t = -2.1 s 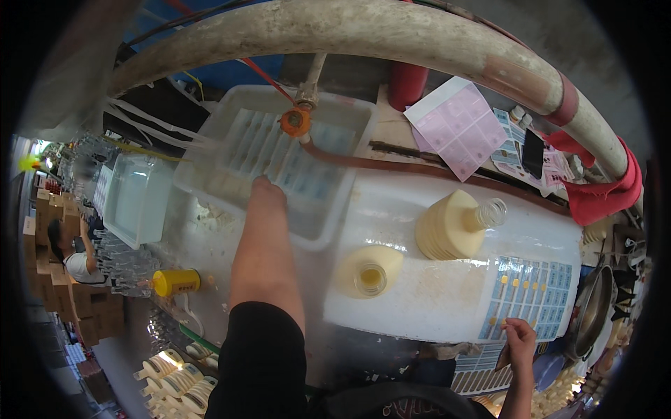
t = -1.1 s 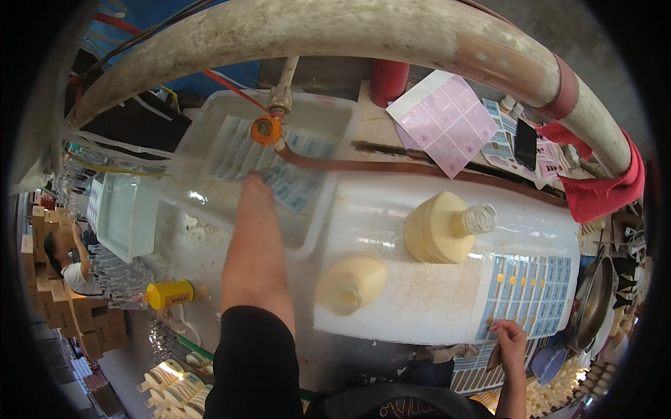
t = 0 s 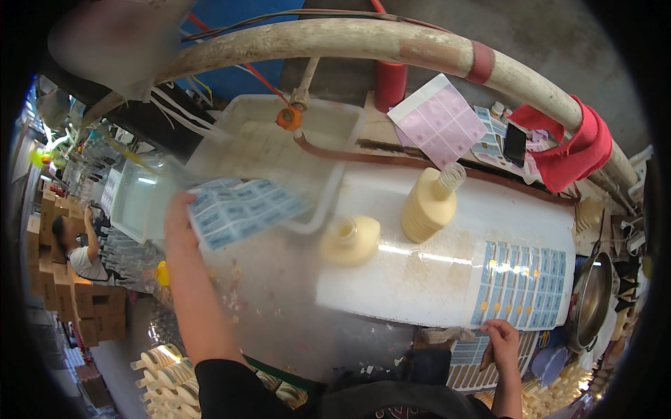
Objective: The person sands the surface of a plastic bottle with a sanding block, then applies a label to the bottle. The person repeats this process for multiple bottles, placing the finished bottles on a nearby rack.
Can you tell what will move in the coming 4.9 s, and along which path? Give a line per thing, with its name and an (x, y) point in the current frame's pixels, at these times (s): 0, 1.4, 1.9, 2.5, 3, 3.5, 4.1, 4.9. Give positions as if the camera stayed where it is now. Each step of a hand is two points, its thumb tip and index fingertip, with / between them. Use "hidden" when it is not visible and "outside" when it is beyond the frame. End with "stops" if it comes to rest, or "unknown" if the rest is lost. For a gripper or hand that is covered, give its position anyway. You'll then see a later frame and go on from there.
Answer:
blue and gold decal sheet: (243, 209) (530, 296) (524, 297) (594, 309) (594, 309) hidden hidden hidden
blue and gold decal sheet: (519, 285) (561, 300) (559, 294) (599, 329) (584, 297) (531, 291) (519, 294) (524, 299)
brown scraper: (488, 356) (542, 335) (544, 338) (496, 373) (537, 337) (568, 293) (562, 288) (519, 345)
left hand: (192, 196)/(198, 190) (509, 251)/(510, 240) (491, 268)/(500, 248) (575, 300)/(589, 300) (592, 284)/(598, 230) (484, 270)/(480, 256) (475, 261)/(463, 239) (446, 295)/(447, 275)
right hand: (489, 329)/(486, 325) (552, 315)/(550, 314) (556, 313)/(554, 306) (491, 353)/(509, 311) (550, 304)/(549, 291) (573, 269)/(573, 266) (564, 263)/(567, 246) (521, 327)/(527, 312)

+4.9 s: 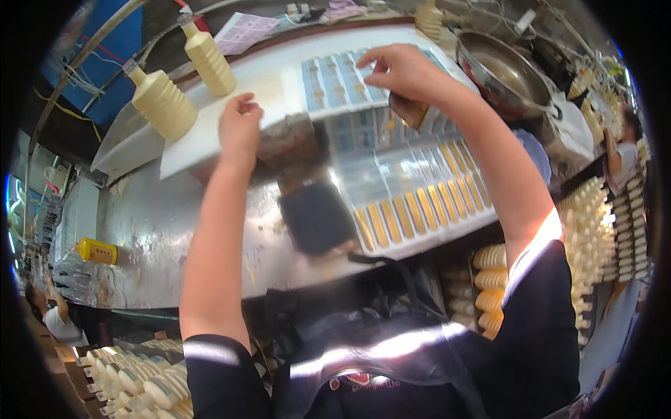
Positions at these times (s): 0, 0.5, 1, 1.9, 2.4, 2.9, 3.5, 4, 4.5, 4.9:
cream ribbed bottle: (163, 105) (163, 105) (163, 105) (173, 118) (307, 182) (306, 189) (299, 191) (299, 191) (303, 183) (306, 185)
brown scraper: (409, 110) (410, 181) (397, 182) (368, 185) (364, 217) (412, 222) (407, 232) (403, 240) (397, 233) (394, 233)
left hand: (259, 109)/(252, 95) (241, 162)/(239, 150) (217, 162)/(208, 153) (173, 123)/(166, 116) (307, 184)/(290, 163) (306, 191)/(278, 173) (382, 240)/(383, 224) (381, 238)/(377, 229) (340, 241)/(340, 218) (325, 234)/(308, 205)
right hand: (368, 77)/(359, 62) (372, 155)/(377, 160) (456, 288)/(452, 282) (329, 158)/(324, 157) (326, 182)/(328, 159) (397, 191)/(396, 191) (396, 217)/(387, 197) (390, 216)/(379, 199) (374, 204)/(375, 200) (372, 200)/(373, 196)

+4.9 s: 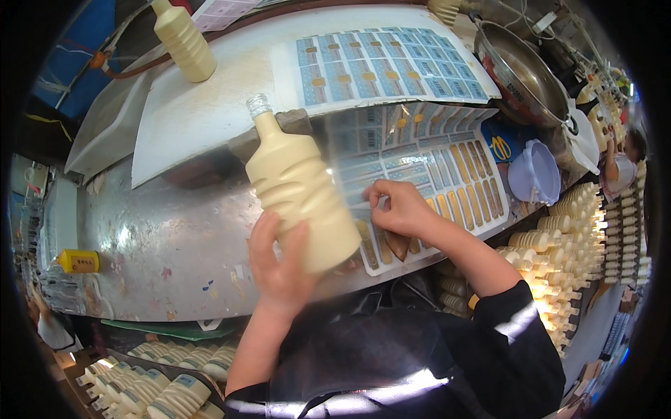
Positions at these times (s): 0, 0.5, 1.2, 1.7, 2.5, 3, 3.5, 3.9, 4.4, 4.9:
cream ribbed bottle: (301, 197) (302, 198) (291, 193) (291, 193) (291, 193) (288, 195) (287, 195) (287, 193) (288, 194) (293, 193)
brown scraper: (396, 244) (397, 244) (445, 253) (430, 259) (369, 201) (353, 199) (350, 199) (350, 198) (356, 193) (364, 180)
narrow blue-gray label strip: hidden hidden (367, 233) (352, 221) (286, 171) (285, 166) (281, 167) (283, 167) (285, 167) (290, 164)
left hand: (323, 251)/(305, 225) (329, 255)/(283, 219) (352, 244)/(358, 206) (330, 223)/(328, 218) (261, 176)/(259, 170) (262, 167)/(260, 157) (245, 171)/(259, 157) (256, 167)/(258, 155) (262, 169)/(257, 156) (255, 172)/(255, 158)
right hand: (374, 207)/(375, 201) (373, 219)/(379, 204) (390, 226)/(388, 226) (373, 232)/(356, 197) (310, 169)/(315, 167) (307, 155)/(314, 159) (308, 156)/(313, 160) (308, 155)/(313, 160) (307, 156)/(315, 156) (321, 139)/(318, 136)

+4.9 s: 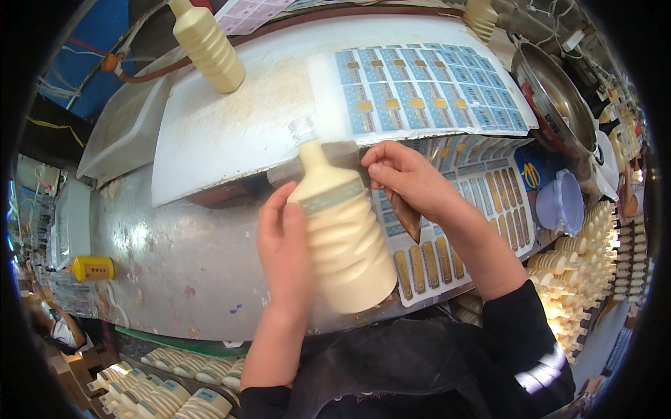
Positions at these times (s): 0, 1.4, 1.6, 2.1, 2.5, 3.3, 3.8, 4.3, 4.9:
brown scraper: (407, 216) (402, 261) (405, 274) (412, 274) (403, 234) (397, 239) (407, 259) (414, 237) (397, 237)
narrow blue-gray label strip: (332, 197) (323, 201) (320, 203) (319, 206) (327, 200) (328, 200) (324, 200) (333, 196) (333, 198)
left hand: (296, 206)/(293, 186) (337, 246)/(282, 199) (336, 247)/(285, 200) (339, 248)/(291, 202) (280, 209)/(290, 194) (296, 205)/(290, 194) (336, 239)/(310, 210) (346, 236)/(300, 202) (300, 202)/(295, 191)
right hand: (365, 171)/(361, 165) (369, 202)/(354, 190) (368, 218)/(359, 189) (370, 219)/(358, 192) (361, 175)/(354, 178) (353, 180)/(354, 180) (371, 198)/(355, 179) (375, 193)/(365, 179) (352, 185)/(356, 172)

